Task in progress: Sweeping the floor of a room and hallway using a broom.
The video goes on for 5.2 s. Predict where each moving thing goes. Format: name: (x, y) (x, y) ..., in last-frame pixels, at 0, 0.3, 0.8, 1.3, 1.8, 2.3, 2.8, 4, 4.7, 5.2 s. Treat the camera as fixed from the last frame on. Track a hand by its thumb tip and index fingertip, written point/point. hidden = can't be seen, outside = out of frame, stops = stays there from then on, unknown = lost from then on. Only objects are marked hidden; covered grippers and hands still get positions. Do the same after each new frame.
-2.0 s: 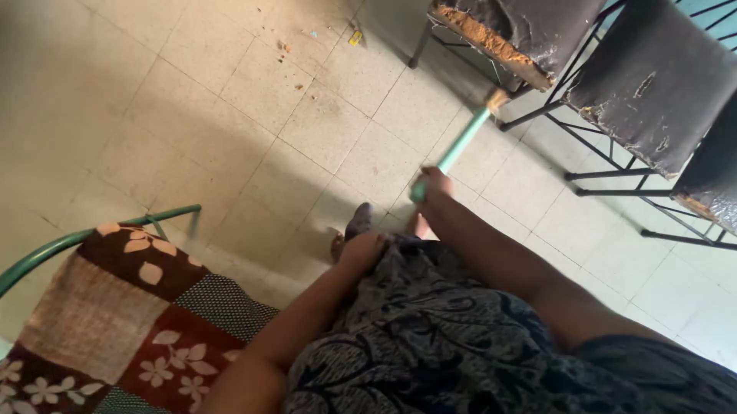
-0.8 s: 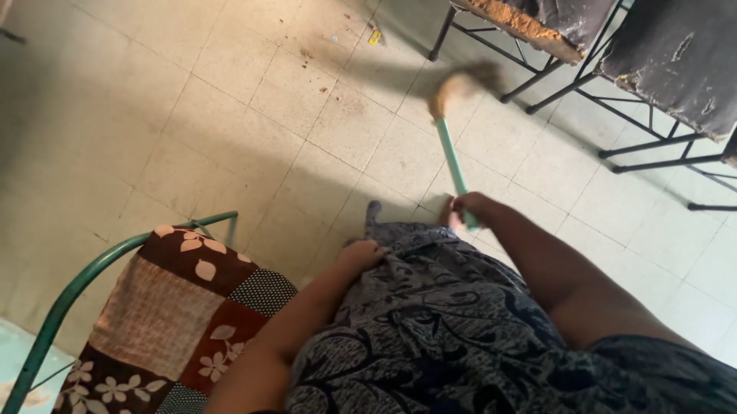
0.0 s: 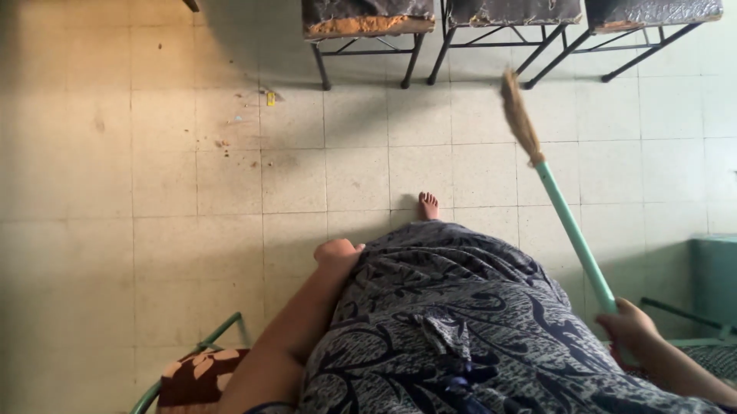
grass broom with green handle: (547, 181) (526, 117) (519, 79) (502, 46) (525, 52) (509, 68) (434, 143) (341, 71) (329, 66) (356, 143)
left hand: (362, 247)/(346, 256) (375, 260)/(371, 260) (411, 208)/(403, 218) (406, 198)/(401, 206) (419, 212)/(409, 206) (406, 211)/(394, 207) (393, 232)/(378, 227) (307, 259)/(312, 260) (331, 247)/(339, 248) (333, 248)/(340, 251)
right hand: (596, 319)/(605, 311) (539, 198)/(537, 209) (553, 156)/(552, 159) (526, 112)/(526, 114) (531, 107)/(530, 115) (545, 138)/(544, 142) (506, 175)/(502, 184) (365, 123)/(372, 123) (376, 112)/(377, 98) (391, 190)/(400, 197)

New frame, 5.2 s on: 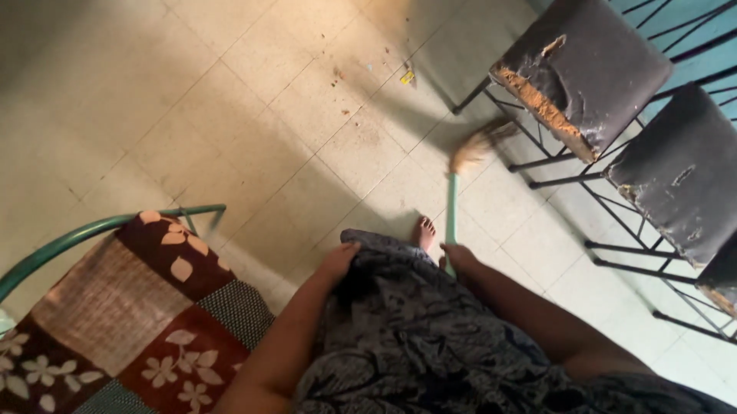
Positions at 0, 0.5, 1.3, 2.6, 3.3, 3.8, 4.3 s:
grass broom with green handle: (453, 184) (443, 225) (465, 123) (454, 60) (464, 177) (403, 183) (385, 162)
left hand: (358, 245)/(358, 249) (344, 253)/(343, 254) (379, 256)/(375, 262) (405, 263)/(404, 275) (409, 271)/(403, 279) (410, 266)/(404, 275) (388, 290)/(386, 292)
right hand: (442, 244)/(442, 255) (450, 277)/(448, 284) (452, 153)/(449, 161) (513, 170)/(515, 171) (557, 156)/(568, 148) (511, 206)/(525, 202) (463, 163)/(479, 160)

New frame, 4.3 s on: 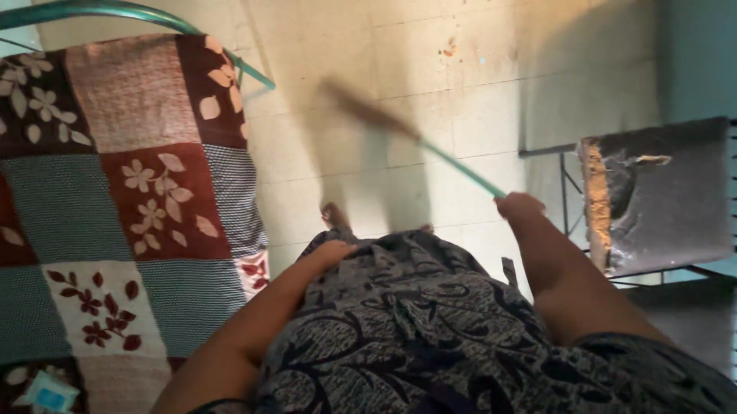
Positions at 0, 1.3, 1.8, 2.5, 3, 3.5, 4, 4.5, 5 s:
grass broom with green handle: (431, 147) (406, 108) (426, 160) (543, 61) (476, 188) (536, 138) (438, 203) (490, 120) (322, 69)
left hand: (355, 250)/(351, 251) (332, 218)/(326, 226) (384, 217)/(376, 224) (381, 220)/(370, 229) (389, 209)/(380, 215) (387, 218)/(380, 219) (388, 215)/(380, 217) (375, 210)/(366, 216) (311, 114)/(308, 118)
right hand: (492, 195)/(507, 203) (450, 165)/(462, 174) (523, 238)/(531, 245) (572, 155)/(584, 169) (579, 258)/(582, 257) (567, 213)/(579, 216) (529, 265)/(531, 265) (541, 184)/(556, 191) (408, 132)/(426, 141)

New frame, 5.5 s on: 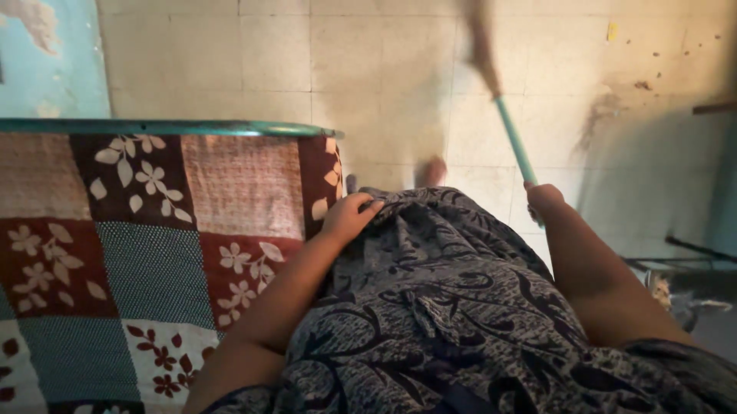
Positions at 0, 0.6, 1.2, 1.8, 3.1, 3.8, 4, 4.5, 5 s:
grass broom with green handle: (502, 110) (361, 79) outside (311, 94) (250, 109) (157, 57) (170, 46) (276, 100) (190, 36)
left hand: (381, 204)/(373, 203) (318, 100)/(313, 108) (275, 118)/(268, 120) (171, 91)/(172, 104) (177, 101)/(181, 108) (176, 104)/(179, 113) (171, 97)/(174, 106) (170, 94)/(172, 106) (174, 99)/(176, 110)
right hand: (523, 182)/(527, 204) (461, 42)/(475, 33) outside (356, 31)/(362, 19) (254, 72)/(256, 72) (226, 28)/(243, 35) (273, 12)/(290, 12) (289, 34)/(289, 33) outside

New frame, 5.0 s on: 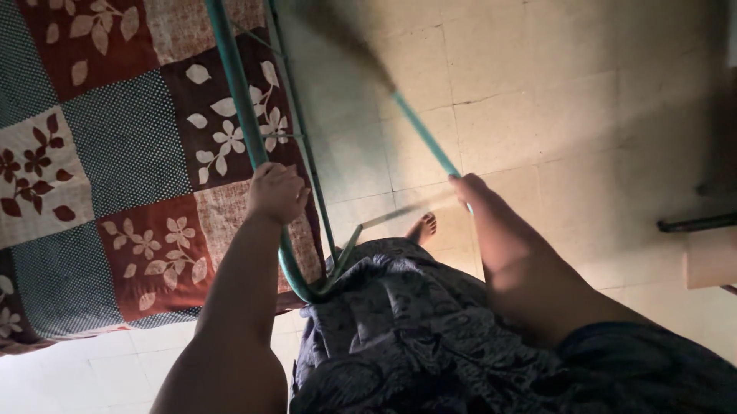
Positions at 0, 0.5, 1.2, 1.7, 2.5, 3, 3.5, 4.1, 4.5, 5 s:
grass broom with green handle: (404, 106) (431, 142) (499, 139) (493, 124) (484, 98) (392, 48) outside outside outside outside
left hand: (306, 191)/(297, 189) (308, 188)/(300, 185) (419, 256)/(421, 250) (403, 235)/(406, 222) (470, 164)/(465, 165) (422, 35)/(423, 41) (436, 13)/(433, 31) outside outside outside
right hand: (450, 177)/(458, 192) (505, 253)/(518, 257) (523, 213)/(529, 234) (550, 309)/(558, 308) (534, 247)/(542, 247) (470, 86)/(483, 89) (539, 102)/(538, 135) (545, 22)/(531, 47) (542, 60)/(546, 65) (469, 5)/(493, 23)

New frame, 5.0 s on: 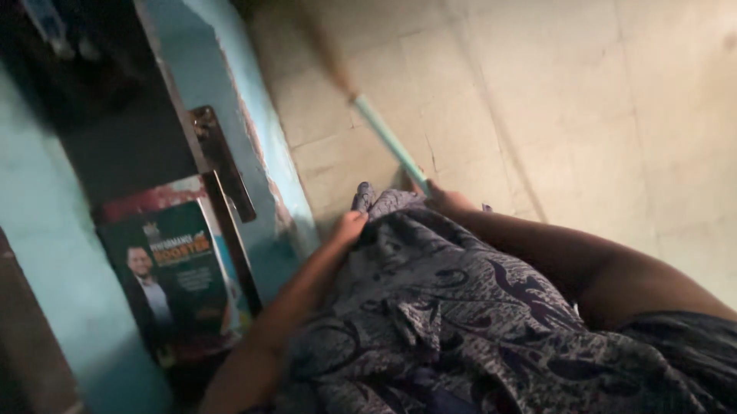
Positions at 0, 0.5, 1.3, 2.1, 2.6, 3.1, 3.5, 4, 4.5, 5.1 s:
grass broom with green handle: (366, 109) (418, 142) (438, 223) (640, 135) (640, 151) (640, 166) (460, 113) (394, 130) (388, 38) (402, 43)
left hand: (367, 214)/(364, 219) (372, 242)/(368, 243) (439, 234)/(429, 240) (439, 240)/(428, 248) (449, 233)/(438, 237) (434, 226)/(420, 231) (407, 202)/(394, 206) (357, 181)/(350, 186) (344, 136)/(351, 144) (354, 142)/(352, 153)
right hand: (426, 203)/(429, 179) (472, 207)/(472, 199) (499, 242)/(490, 229) (624, 222)/(626, 217) (584, 300)/(580, 294) (630, 250)/(635, 252) (513, 212)/(518, 194) (466, 186)/(465, 181) (429, 150)/(436, 141) (454, 118)/(457, 116)

